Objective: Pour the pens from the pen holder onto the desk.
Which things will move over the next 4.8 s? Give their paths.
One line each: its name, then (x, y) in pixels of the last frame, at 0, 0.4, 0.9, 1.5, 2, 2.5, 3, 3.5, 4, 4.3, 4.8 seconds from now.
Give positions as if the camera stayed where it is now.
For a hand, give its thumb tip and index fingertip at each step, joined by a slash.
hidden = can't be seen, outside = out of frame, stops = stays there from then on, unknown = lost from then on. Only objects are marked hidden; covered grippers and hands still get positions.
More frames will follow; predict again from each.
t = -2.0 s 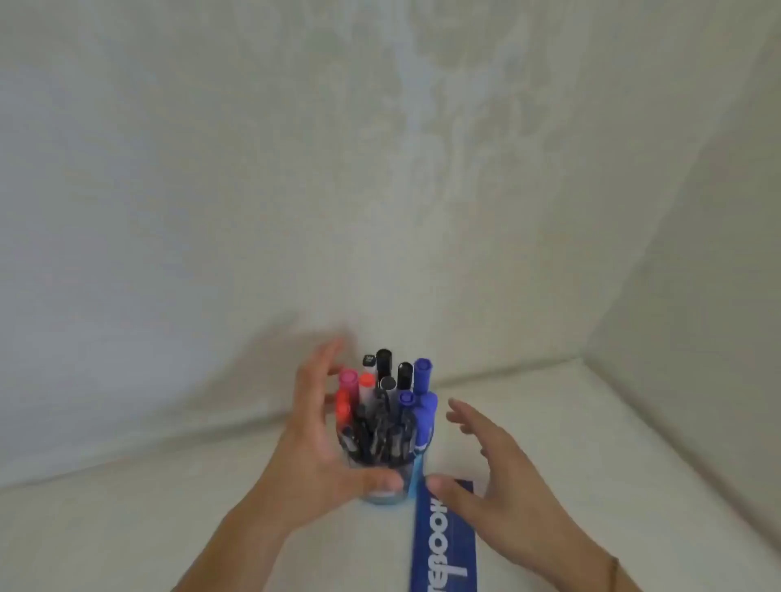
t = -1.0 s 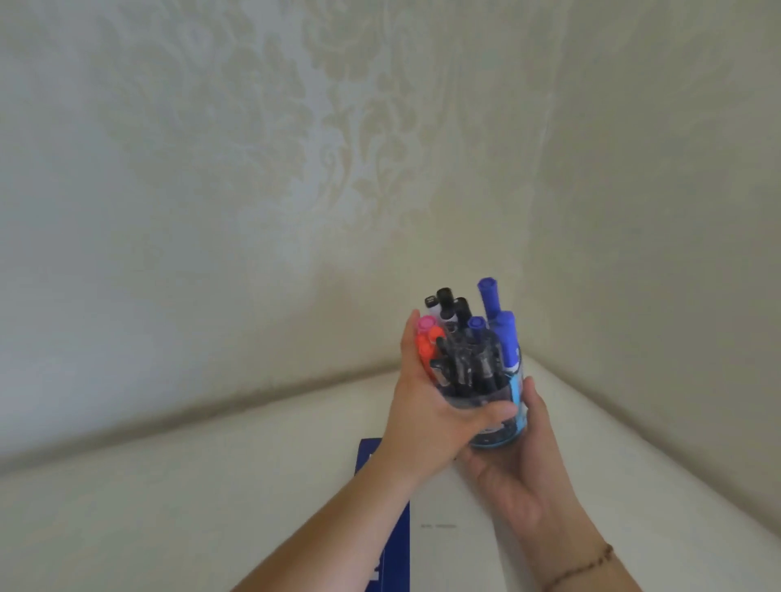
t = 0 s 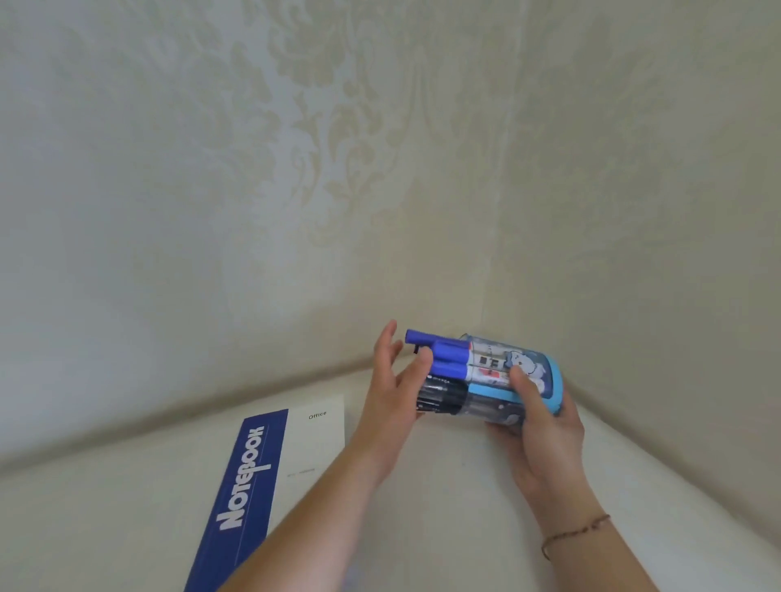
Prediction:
blue pen holder: (512, 381) (481, 374) (500, 373) (513, 376) (513, 366) (528, 351) (593, 328) (620, 370) (620, 405) (577, 414) (557, 385)
bunch of assorted pens and markers: (445, 372) (438, 398) (433, 398) (437, 410) (439, 409) (426, 404) (436, 400) (439, 411) (433, 425) (416, 416) (416, 416)
white marker with blue cap and gold label: hidden hidden hidden hidden hidden hidden hidden (389, 456) (419, 485) stops
white marker with blue cap and gold label: hidden hidden hidden hidden hidden hidden hidden (387, 442) (406, 471) stops
left hand: (439, 352)/(403, 318) (465, 444)/(417, 341) (454, 424)/(426, 374) (475, 416)/(457, 383) (454, 408)/(450, 391) (482, 446)/(465, 370) (443, 425)/(439, 365) (486, 442)/(486, 383) (522, 457)/(503, 386) (580, 477)/(521, 362) (573, 422)/(524, 345)
right hand: (511, 370)/(525, 357) (471, 382)/(512, 330) (489, 380)/(531, 337) (506, 369)/(578, 338) (496, 364)/(566, 322) (523, 336)/(586, 310) (590, 315)/(656, 309) (637, 346)/(661, 360) (676, 387)/(638, 385) (656, 388)/(582, 378) (524, 441)/(575, 352)

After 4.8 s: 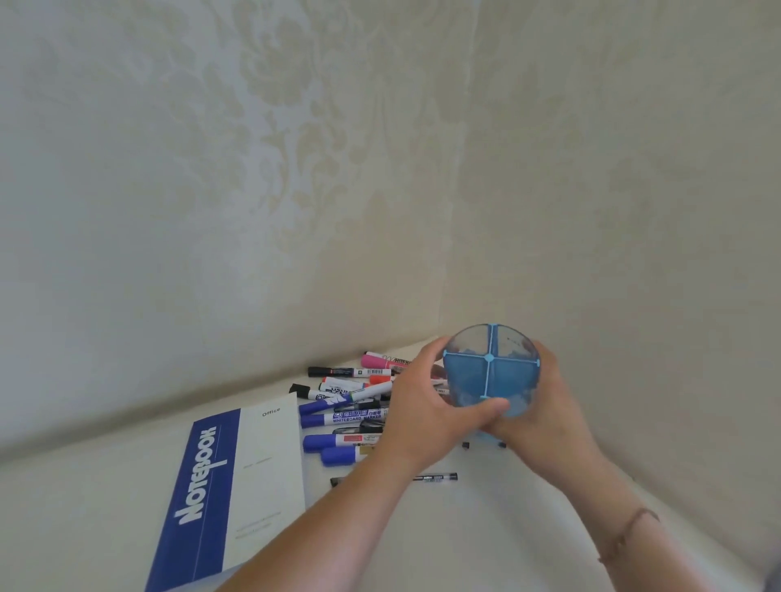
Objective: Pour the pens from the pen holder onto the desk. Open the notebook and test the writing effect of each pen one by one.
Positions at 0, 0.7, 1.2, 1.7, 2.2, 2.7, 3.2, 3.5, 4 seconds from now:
blue pen holder: (491, 372) (436, 325) (441, 332) stops
blue and white notebook: (233, 492) (233, 492) (243, 490) (304, 509) (236, 510) (233, 520) (226, 510) (200, 542) (243, 538)
clear gel pen with black grip: (403, 478) (403, 478) (403, 478) (403, 478) (403, 478) (403, 478) (403, 478) (403, 478) (414, 452)
left hand: (503, 402)/(465, 339) (383, 475)/(392, 414) (332, 518)/(280, 448) (353, 489)/(312, 532) (91, 542)/(197, 489) (258, 409)/(276, 391) (178, 444)/(246, 411) (247, 445)/(236, 452) (312, 449)/(303, 448)
right hand: (464, 420)/(507, 345) (411, 331)/(453, 315) (420, 370)/(430, 356) (428, 462)/(430, 458) (335, 580)/(317, 498) (295, 465)/(326, 400) (251, 525)/(237, 487) outside (437, 457)/(440, 452)

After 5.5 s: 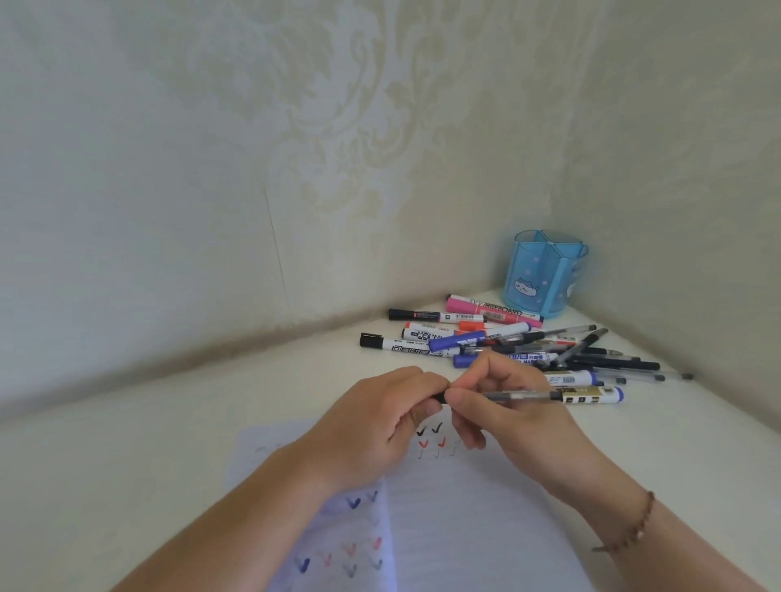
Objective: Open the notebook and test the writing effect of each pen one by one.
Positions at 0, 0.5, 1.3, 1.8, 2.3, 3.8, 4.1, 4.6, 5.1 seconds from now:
clear gel pen with black grip: (494, 397) (499, 354) (498, 329) (543, 398) (539, 423) (552, 404) (533, 393) (535, 375) (663, 448)
left hand: (437, 392)/(457, 390) (452, 463)/(444, 415) (488, 503)/(479, 412) (499, 408)/(494, 412) (452, 489)/(453, 432) (444, 397)/(451, 386) (461, 385)/(468, 388) (490, 423)/(492, 388) (475, 510)/(473, 423)
right hand: (446, 392)/(457, 398) (498, 350)/(493, 352) (495, 342)/(481, 336) (490, 399)/(523, 401) (465, 410)/(490, 422) (516, 394)/(516, 389) (498, 389)/(501, 388) (498, 378)/(492, 378) (657, 452)/(653, 447)

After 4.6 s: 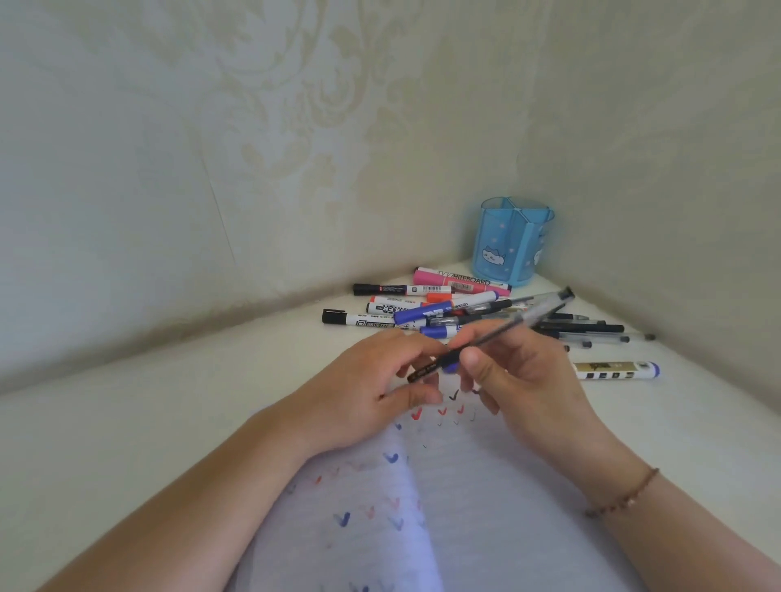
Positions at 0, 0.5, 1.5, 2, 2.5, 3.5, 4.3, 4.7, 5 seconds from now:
clear gel pen with black grip: (491, 334) (626, 406) (685, 438) stops
white marker with blue cap and gold label: (604, 370) (604, 370) (474, 346) (492, 390) (530, 389) (543, 370) (490, 389) (507, 353) (600, 299)
left hand: (451, 391)/(455, 356) (438, 480)/(437, 393) (440, 373)/(428, 345) (449, 400)/(450, 383) (400, 363)/(407, 330) (425, 384)/(427, 344) (437, 376)/(445, 369) (450, 387)/(441, 330) (438, 425)/(436, 359)
right hand: (458, 343)/(452, 344) (620, 410)/(616, 407) (471, 334)/(474, 337) (433, 382)/(470, 391) (452, 385)/(478, 406) (492, 339)/(487, 350) (462, 362)/(462, 373) (451, 361)/(453, 346) (577, 332)/(594, 304)

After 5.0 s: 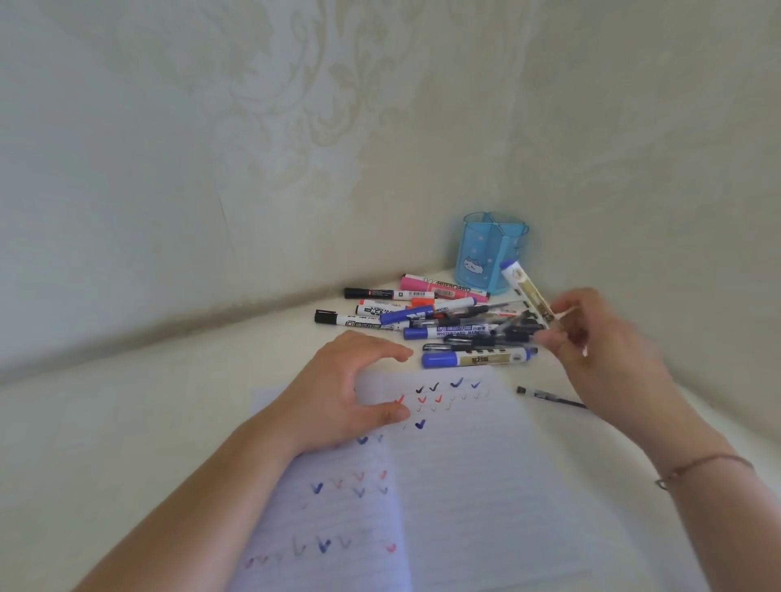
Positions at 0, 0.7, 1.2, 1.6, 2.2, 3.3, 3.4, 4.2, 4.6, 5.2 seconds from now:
white marker with blue cap and gold label: (535, 299) (589, 391) (622, 385) stops
white marker with blue cap and gold label: (476, 358) (476, 358) (477, 356) (448, 303) (430, 364) (498, 377) (497, 377) (493, 353) (461, 360) (458, 376)
left hand: (413, 411)/(415, 354) (405, 401)/(408, 369) (401, 392)/(403, 363) (404, 358)/(397, 309) (417, 382)/(423, 374) (399, 375)/(407, 350) (400, 373)/(408, 351) (399, 369)/(408, 345) (395, 362)/(412, 345) (399, 374)/(415, 361)
right hand: (538, 333)/(552, 309) (584, 411)/(590, 390) (508, 362)/(500, 339) (469, 328)/(466, 317) (408, 360)/(433, 375) (446, 387)/(477, 399) (443, 389)/(476, 401) (488, 358)/(470, 352) (456, 362)/(447, 361) (436, 374)/(434, 374)

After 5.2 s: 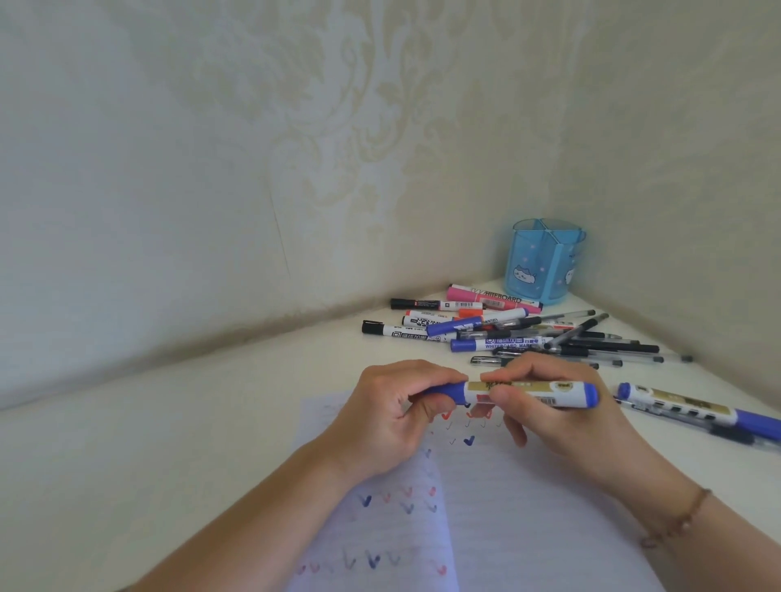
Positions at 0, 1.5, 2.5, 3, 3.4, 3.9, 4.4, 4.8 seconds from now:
white marker with blue cap and gold label: (510, 394) (244, 352) stops
clear gel pen with black grip: (519, 360) (531, 360) (526, 384) (524, 412) (555, 382) (544, 392) (565, 379) (544, 381)
left hand: (446, 388)/(463, 375) (442, 366)/(439, 353) (474, 375)/(472, 387) (485, 405)/(485, 425) (425, 400)/(450, 397) (447, 380)/(458, 356) (456, 387)/(459, 374) (462, 384)/(470, 370)
right hand: (485, 390)/(483, 390) (568, 355)/(551, 345) (475, 385)/(487, 391) (477, 398)/(485, 419) (494, 370)/(496, 394) (486, 399)/(520, 420) (496, 372)/(520, 386) (509, 381)/(516, 375)

